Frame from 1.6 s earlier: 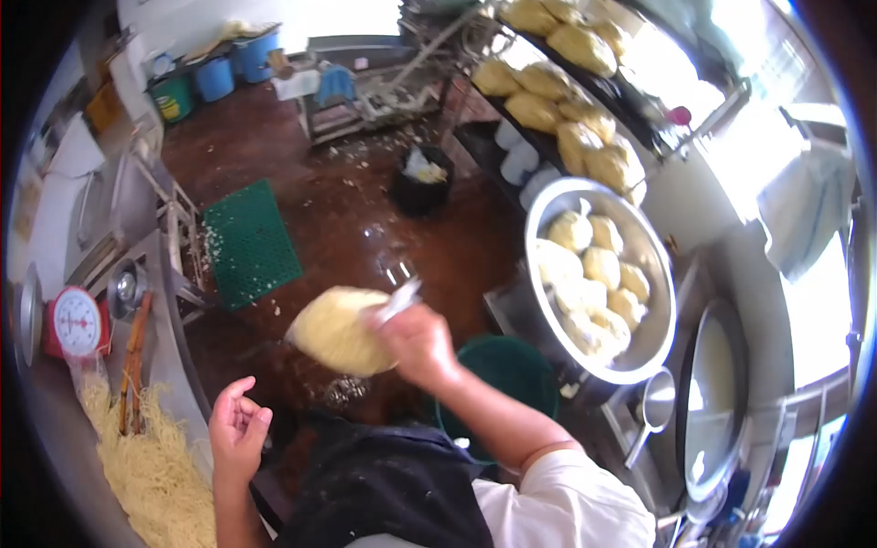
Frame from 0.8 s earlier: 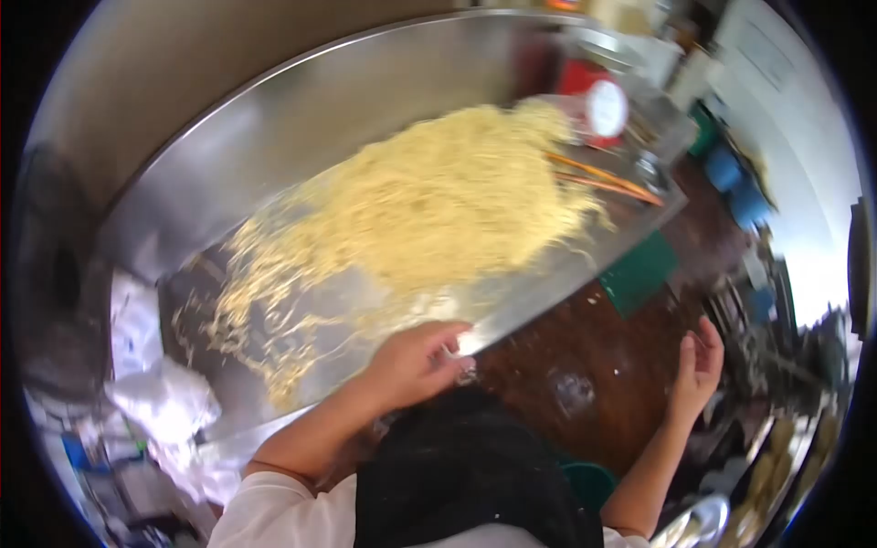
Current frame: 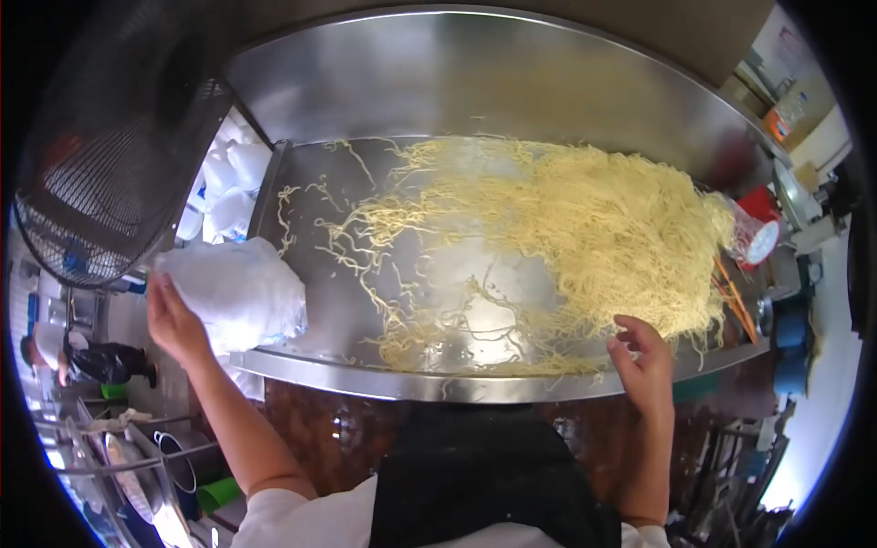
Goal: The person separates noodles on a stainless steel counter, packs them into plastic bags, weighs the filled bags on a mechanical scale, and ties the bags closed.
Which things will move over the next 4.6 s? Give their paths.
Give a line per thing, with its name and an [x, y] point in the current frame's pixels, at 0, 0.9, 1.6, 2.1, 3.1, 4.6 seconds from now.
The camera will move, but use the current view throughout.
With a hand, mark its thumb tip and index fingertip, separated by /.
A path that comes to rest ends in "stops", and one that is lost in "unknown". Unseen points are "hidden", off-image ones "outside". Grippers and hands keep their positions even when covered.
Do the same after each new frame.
clear plastic bag: [226, 284] [545, 321] [454, 372] [460, 363] [438, 398] [592, 124]
pile of yellow noodles: [610, 240] [610, 240] [614, 237] [623, 229] [611, 248] [671, 207]
left hand: [163, 278]/[154, 270] [500, 343]/[496, 274] [400, 311]/[398, 302] [422, 288]/[420, 295] [373, 341]/[370, 347] [562, 63]/[564, 65]
right hand: [615, 345]/[622, 324] [583, 326]/[581, 317] [576, 207]/[583, 160] [618, 179]/[618, 131] [542, 251]/[515, 200] [717, 103]/[691, 88]

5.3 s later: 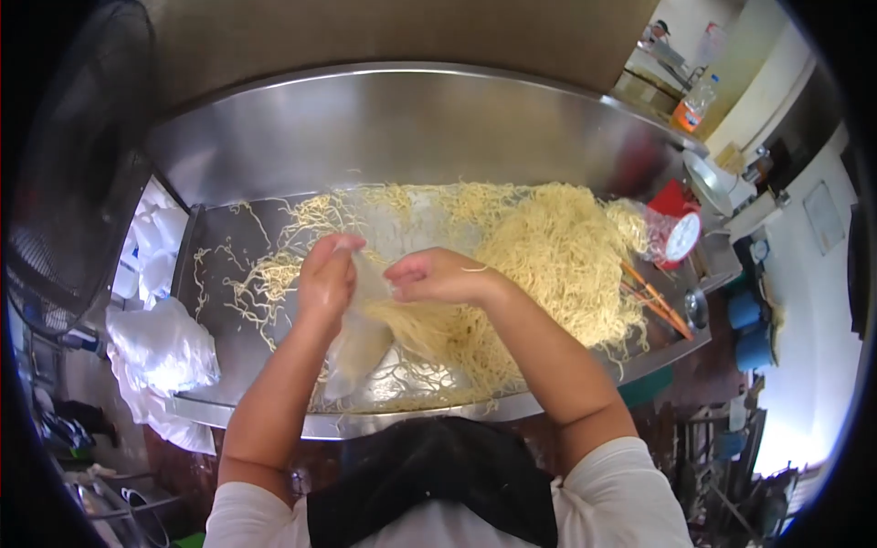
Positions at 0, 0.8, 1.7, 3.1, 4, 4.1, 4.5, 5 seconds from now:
clear plastic bag: [359, 329] hidden hidden [337, 338] [343, 342] [339, 342] [331, 346] [332, 354]
left hand: [348, 244]/[359, 245] [382, 346]/[380, 308] [265, 235]/[302, 199] [265, 299]/[274, 289] [304, 356]/[301, 351] [302, 361]/[295, 351] [284, 364]/[288, 337] [288, 321]/[304, 325]
right hand: [402, 298]/[394, 267] [304, 320]/[311, 293] [524, 317]/[516, 287] [388, 352]/[389, 329] [421, 303]/[429, 314] [439, 288]/[450, 293] [370, 354]/[377, 344] [343, 343]/[365, 345]

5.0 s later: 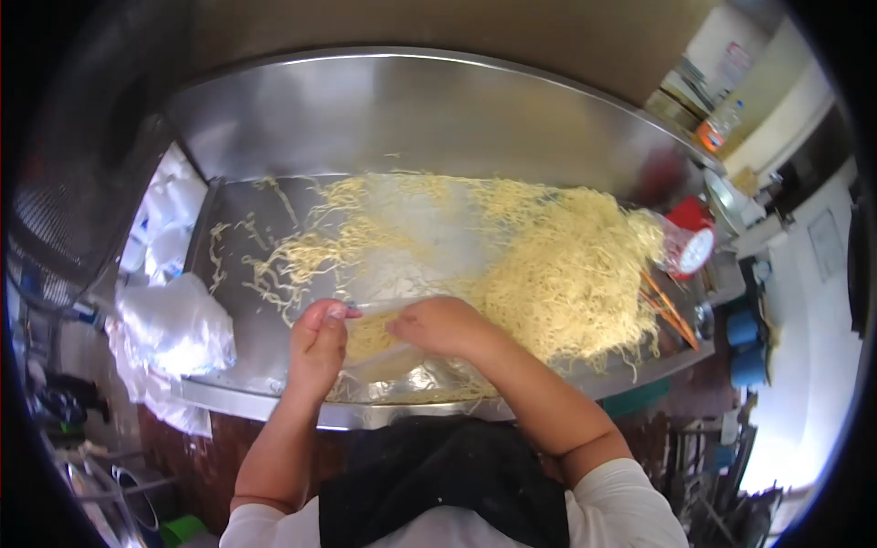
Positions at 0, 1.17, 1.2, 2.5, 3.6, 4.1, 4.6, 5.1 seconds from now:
clear plastic bag: [380, 342] [708, 371] [715, 366] [752, 210] [738, 206] [758, 209] [731, 200] [733, 202]
left hand: [337, 306]/[353, 312] [668, 347]/[672, 337] [677, 343]/[681, 334] [767, 173]/[761, 166] [760, 188]/[773, 189] [771, 168]/[769, 172] [795, 87]/[793, 93] [548, 180]/[532, 172]
right hand: [390, 332]/[409, 335] [736, 369]/[740, 365] [742, 367]/[746, 362] [774, 194]/[770, 191] [748, 192]/[746, 187] [775, 190]/[771, 182] [741, 194]/[741, 197] [749, 184]/[746, 180]

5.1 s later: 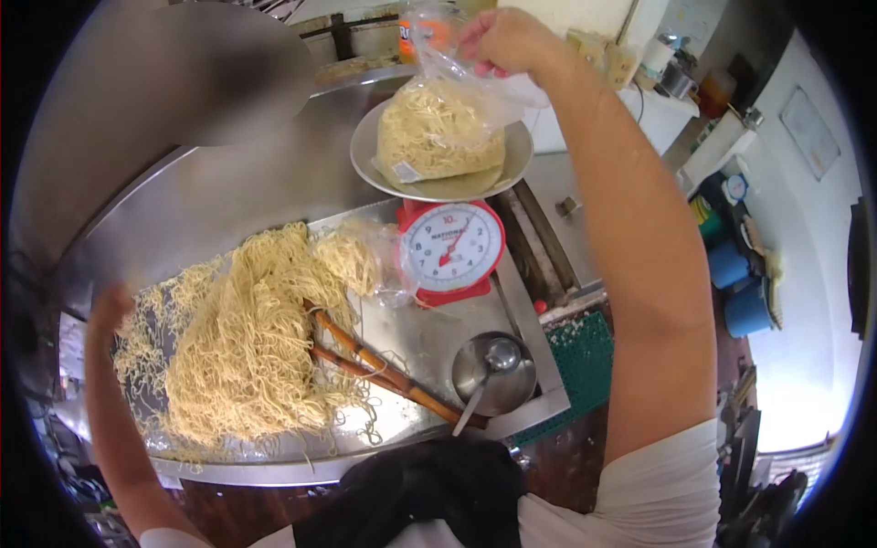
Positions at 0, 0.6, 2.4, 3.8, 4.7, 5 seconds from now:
clear plastic bag: [438, 126] [442, 126] [440, 124] [187, 324] [290, 433] [299, 424]
left hand: [124, 303]/[123, 298] [208, 317]/[199, 299] unknown
right hand: [463, 57]/[462, 52] [469, 85]/[455, 72] [462, 79]/[464, 77] [108, 147]/[121, 131] [287, 431]/[288, 421] [290, 416]/[291, 410]

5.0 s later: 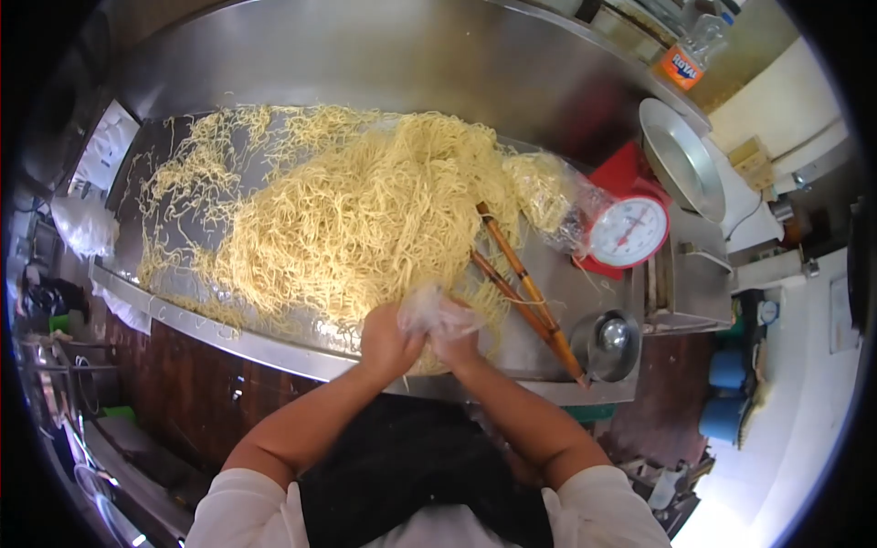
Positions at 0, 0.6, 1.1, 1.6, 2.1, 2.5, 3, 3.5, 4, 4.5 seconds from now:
clear plastic bag: [436, 326] [438, 325] [425, 339] [423, 341] [424, 344] [419, 342] [434, 345] [467, 365] outside outside
left hand: [423, 327]/[415, 312] [438, 356]/[434, 309] [427, 377]/[423, 360] [424, 335]/[423, 329] [415, 343]/[432, 327] [416, 343]/[414, 351] [427, 340]/[412, 333] [459, 382]/[445, 379] outside outside
right hand: [424, 314]/[427, 307] [430, 303]/[416, 313] [435, 393]/[442, 393] [439, 327]/[434, 334] [431, 334]/[444, 295] [424, 348]/[425, 331] [444, 345]/[441, 339] [472, 389]/[481, 364] outside outside

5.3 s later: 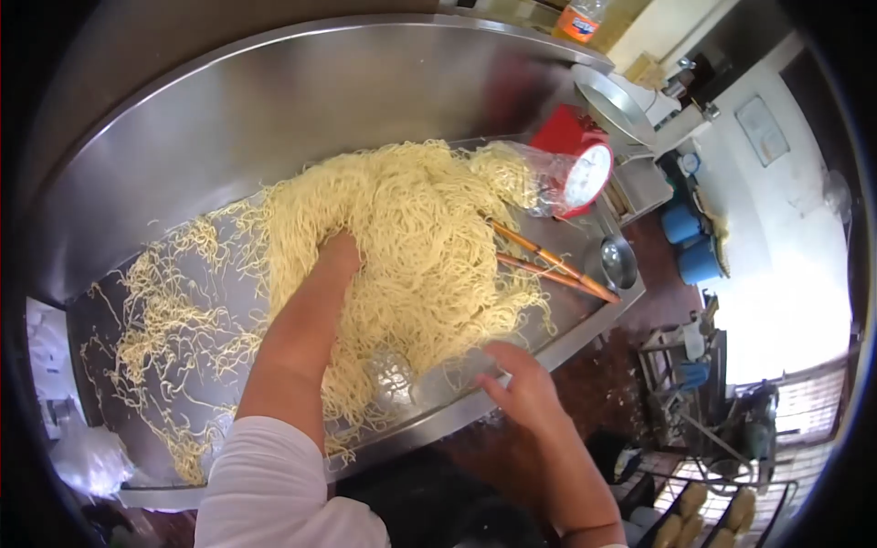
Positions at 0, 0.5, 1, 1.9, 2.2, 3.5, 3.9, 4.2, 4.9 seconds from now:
pile of yellow noodles: [391, 260] [336, 271] [413, 263] [330, 279] [284, 290] [341, 280] [296, 299] [298, 301] [276, 296]
pair of long bamboo chopsticks: [551, 264] [523, 254] [530, 281] [544, 248] [470, 304] [622, 317] [570, 285] [549, 264] [508, 214]
left hand: [367, 264]/[349, 252] [236, 362]/[224, 335] [365, 258]/[343, 236] [425, 295]/[405, 269] [273, 310]/[258, 301] [557, 289]/[558, 263] [402, 304]/[380, 280] [398, 335]/[376, 301] [252, 304]/[229, 311]
right hand: [490, 375]/[499, 345] [555, 289]/[564, 270] [590, 320]/[582, 304] [557, 257]/[539, 239] [504, 310]/[474, 285] [648, 394]/[647, 365] [615, 345]/[616, 315] [593, 321]/[595, 291] [374, 179]/[386, 159]

